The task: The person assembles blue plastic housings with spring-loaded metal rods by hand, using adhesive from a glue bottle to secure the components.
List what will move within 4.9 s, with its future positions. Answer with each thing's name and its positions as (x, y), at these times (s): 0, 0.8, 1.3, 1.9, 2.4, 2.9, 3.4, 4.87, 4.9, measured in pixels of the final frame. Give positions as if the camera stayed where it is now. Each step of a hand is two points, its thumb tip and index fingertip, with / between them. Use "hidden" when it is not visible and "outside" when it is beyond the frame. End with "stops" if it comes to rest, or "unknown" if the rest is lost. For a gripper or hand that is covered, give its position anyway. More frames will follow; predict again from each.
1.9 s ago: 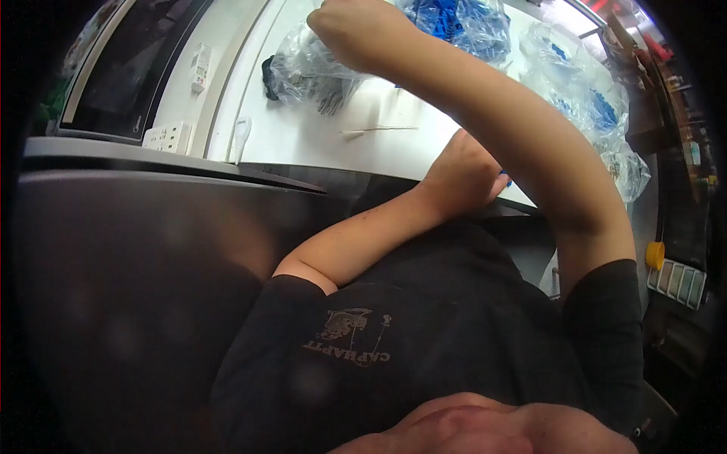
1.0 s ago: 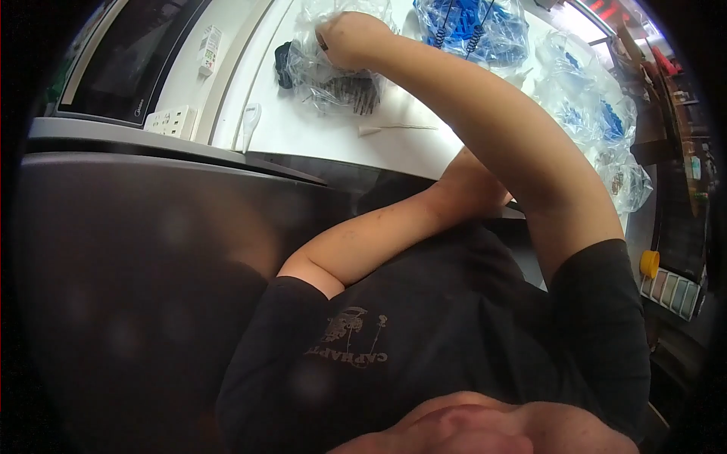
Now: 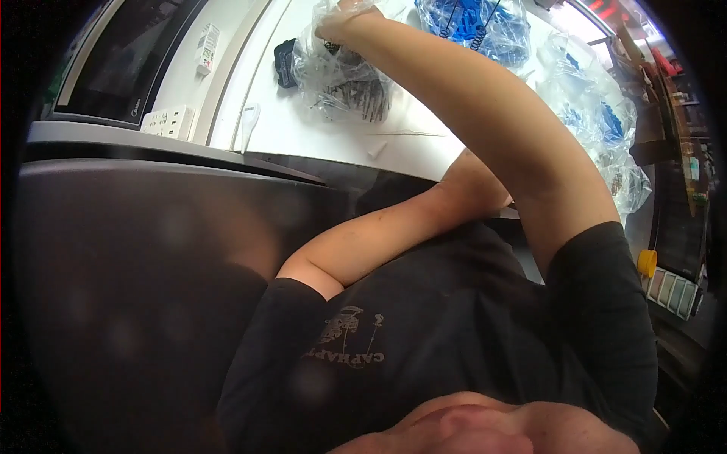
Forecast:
clear plastic bag of black spring rods: (343, 73) (342, 64) (376, 64) (373, 38) (360, 44) stops
black metal rod with spring coil: hidden hidden hidden (414, 127) (529, 186) (535, 180) (530, 183) (497, 164) (501, 164)
left hand: (533, 184)/(536, 170) (446, 105)/(439, 86) (348, 59)/(344, 48) (341, 58)/(316, 32) (523, 178)/(523, 145) (520, 177)/(524, 161) (517, 194)/(535, 184) (519, 149)/(524, 148) (522, 149)/(527, 149)
right hand: (348, 34)/(349, 27) (353, 4)/(355, 1) outside (386, 76)/(357, 73) (531, 192)/(527, 161) (574, 211)/(573, 204) (566, 198)/(571, 188) (587, 134)/(594, 125) (579, 143)/(590, 131)

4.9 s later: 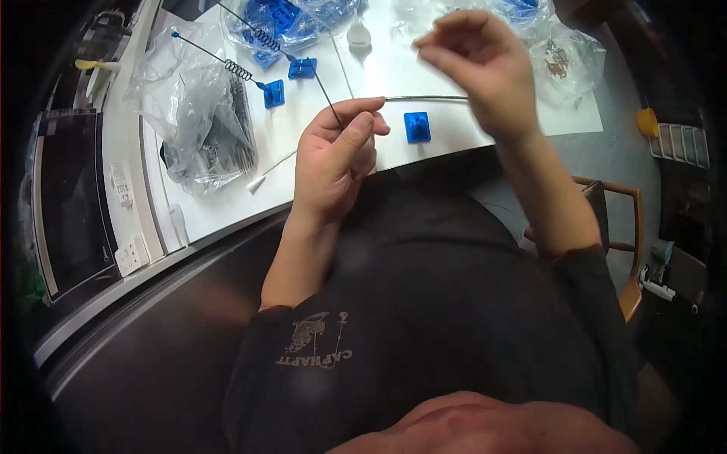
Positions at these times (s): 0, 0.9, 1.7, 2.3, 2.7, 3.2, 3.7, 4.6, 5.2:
black metal rod with spring coil: (352, 145) (359, 157) (319, 151) (365, 173) (364, 180) (367, 182) (370, 184) stops
tiny blue end cap: hidden (387, 146) (316, 130) (361, 153) (361, 162) (367, 166) (371, 167) stops
white glue bottle: (359, 37) (359, 37) (367, 34) (456, 137) (453, 150) (453, 155) (460, 158) stops
left hand: (362, 114)/(377, 104) (371, 145)/(385, 133) (307, 131)/(321, 136) (347, 154)/(364, 158) (347, 167)/(362, 166) (352, 170)/(366, 169) (354, 166)/(375, 178) stops
right hand: (434, 50)/(438, 26) (398, 150)/(401, 126) (365, 37)/(367, 21) (472, 162)/(471, 110) (471, 170)/(466, 121) (474, 178)/(466, 130) (477, 180)/(455, 137) (505, 168)/(488, 144) (506, 166)/(489, 150)

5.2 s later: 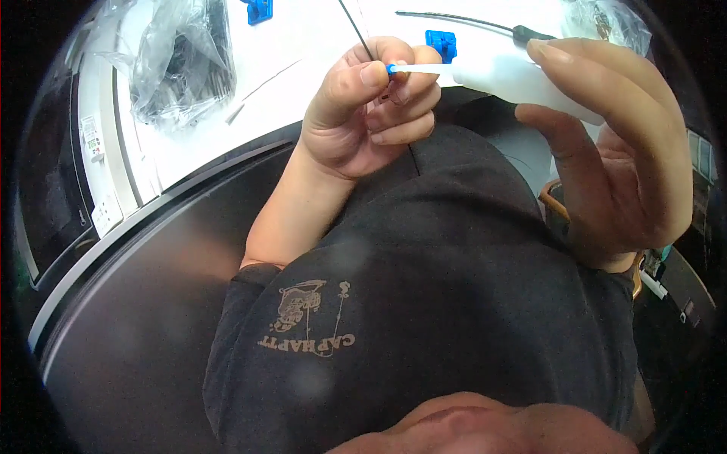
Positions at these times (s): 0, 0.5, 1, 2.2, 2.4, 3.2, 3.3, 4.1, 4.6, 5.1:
black metal rod with spring coil: (389, 96) (391, 96) (391, 94) (397, 98) (396, 97) (398, 97) (397, 97) (384, 88) (375, 83) (369, 86)
tiny blue end cap: (391, 69) (393, 67) (394, 64) (403, 67) (401, 65) (403, 65) (403, 65) (392, 55) (374, 64) (369, 65)
white glue bottle: (518, 81) (523, 82) (529, 83) (526, 82) (526, 82) (524, 82) (523, 82) (535, 28) outside outside
left hand: (364, 63)/(397, 84) (366, 60)/(401, 86) (357, 67)/(394, 80) (377, 56)/(403, 93) (376, 58)/(402, 94) (377, 54)/(405, 93) (378, 49)/(405, 90) (362, 59)/(395, 71) (358, 62)/(386, 74) (347, 63)/(376, 73)

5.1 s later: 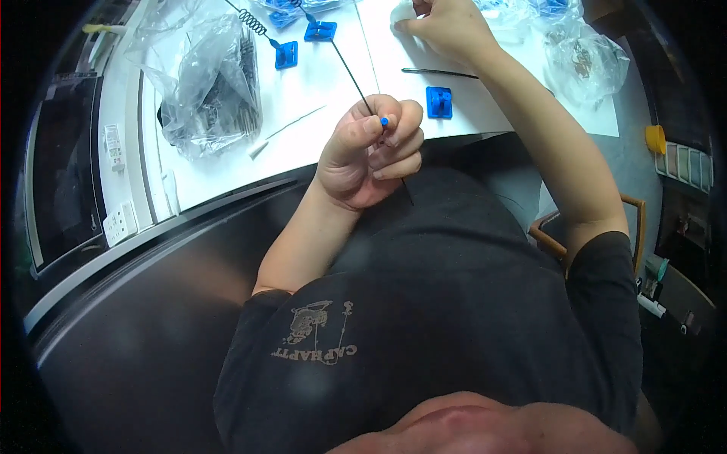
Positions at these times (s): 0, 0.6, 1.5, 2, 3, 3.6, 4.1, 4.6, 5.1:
black metal rod with spring coil: (383, 138) (380, 125) (414, 156) (545, 234) (645, 170) (631, 161) (620, 157) (595, 146) (597, 127)
tiny blue end cap: (384, 121) (380, 98) (359, 56) (353, 62) (427, 116) (433, 120) (446, 124) (448, 122) (440, 146)
left hand: (367, 119)/(389, 128) (364, 97)/(388, 109) (337, 57)/(366, 67) (335, 64)/(360, 61) (410, 116)/(431, 121) (418, 122)/(434, 127) (431, 124)/(445, 130) (441, 130)/(437, 124) (446, 167)/(437, 126)
right hand: (406, 25)/(417, 18) (463, 96)/(474, 84) (448, 200)/(448, 168) (570, 253)/(562, 241) (659, 218)/(656, 164) (651, 230)/(644, 174) (642, 214)/(625, 154) (624, 190)/(607, 122) (619, 142)/(592, 98)

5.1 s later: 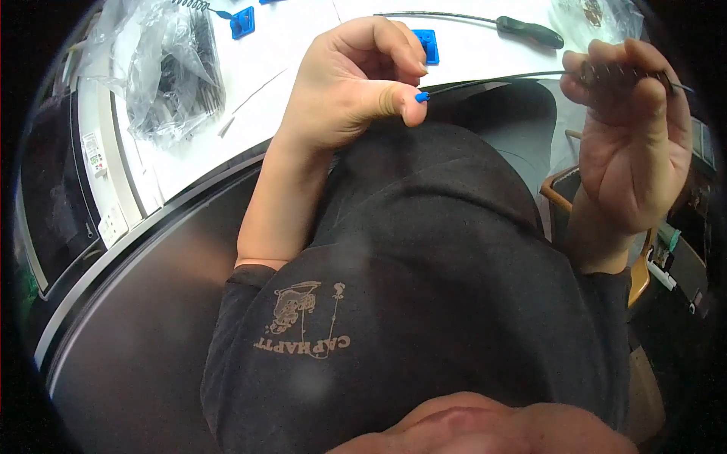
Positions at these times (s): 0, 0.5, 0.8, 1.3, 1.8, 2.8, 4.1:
black metal rod with spring coil: (622, 76) (568, 37) (539, 23) (534, 19) stops
tiny blue end cap: (421, 96) (493, 41) (492, 49) stops
left hand: (428, 121)/(415, 72) (388, 68)/(389, 45) (388, 34)/(390, 32) (392, 40)/(385, 37) (396, 38)/(383, 45) (401, 39)/(388, 47) (404, 41)/(388, 48)
right hand: (652, 100)/(614, 41) (580, 42)/(578, 14) (537, 30)/(539, 22) (530, 26)/(535, 22) (528, 21)/(531, 14) (530, 25)/(535, 20) (532, 26)/(537, 20)

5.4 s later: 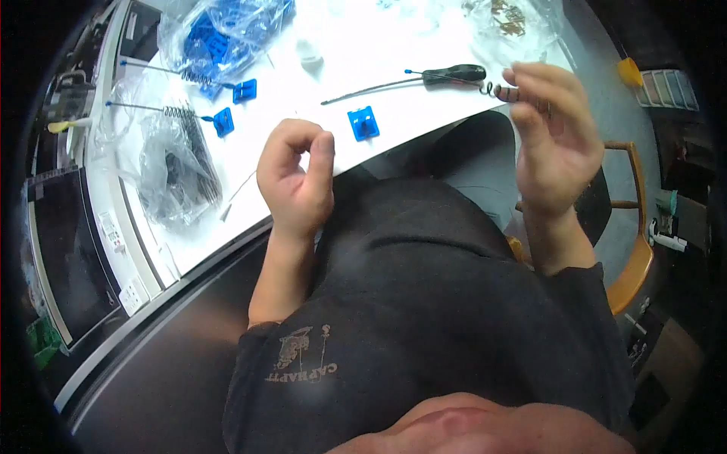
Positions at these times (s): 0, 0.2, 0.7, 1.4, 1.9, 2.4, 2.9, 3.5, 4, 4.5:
black metal rod with spring coil: (511, 95) (467, 134) (423, 121) (474, 113) (499, 122) (502, 124) (504, 125) (572, 133) (580, 162) (581, 162)
tiny blue end cap: (408, 70) (406, 46) (395, 21) (507, 26) (556, 70) (565, 85) (567, 88) (637, 170) (655, 192) (652, 198)
left hand: (331, 137)/(327, 140) (400, 153)/(412, 147) (412, 118)/(428, 125) (451, 3)/outside outside outside outside (488, 18)/(496, 1) (461, 136)/(467, 109) (465, 140)/(468, 112)
right hand: (508, 118)/(515, 75) (464, 163)/(481, 143) (443, 147)/(439, 139) (465, 129)/(441, 120) (483, 135)/(467, 122) (486, 137)/(472, 124) (484, 139)/(471, 123) (541, 130)/(540, 101) (541, 158)/(550, 122) (540, 154)/(552, 124)

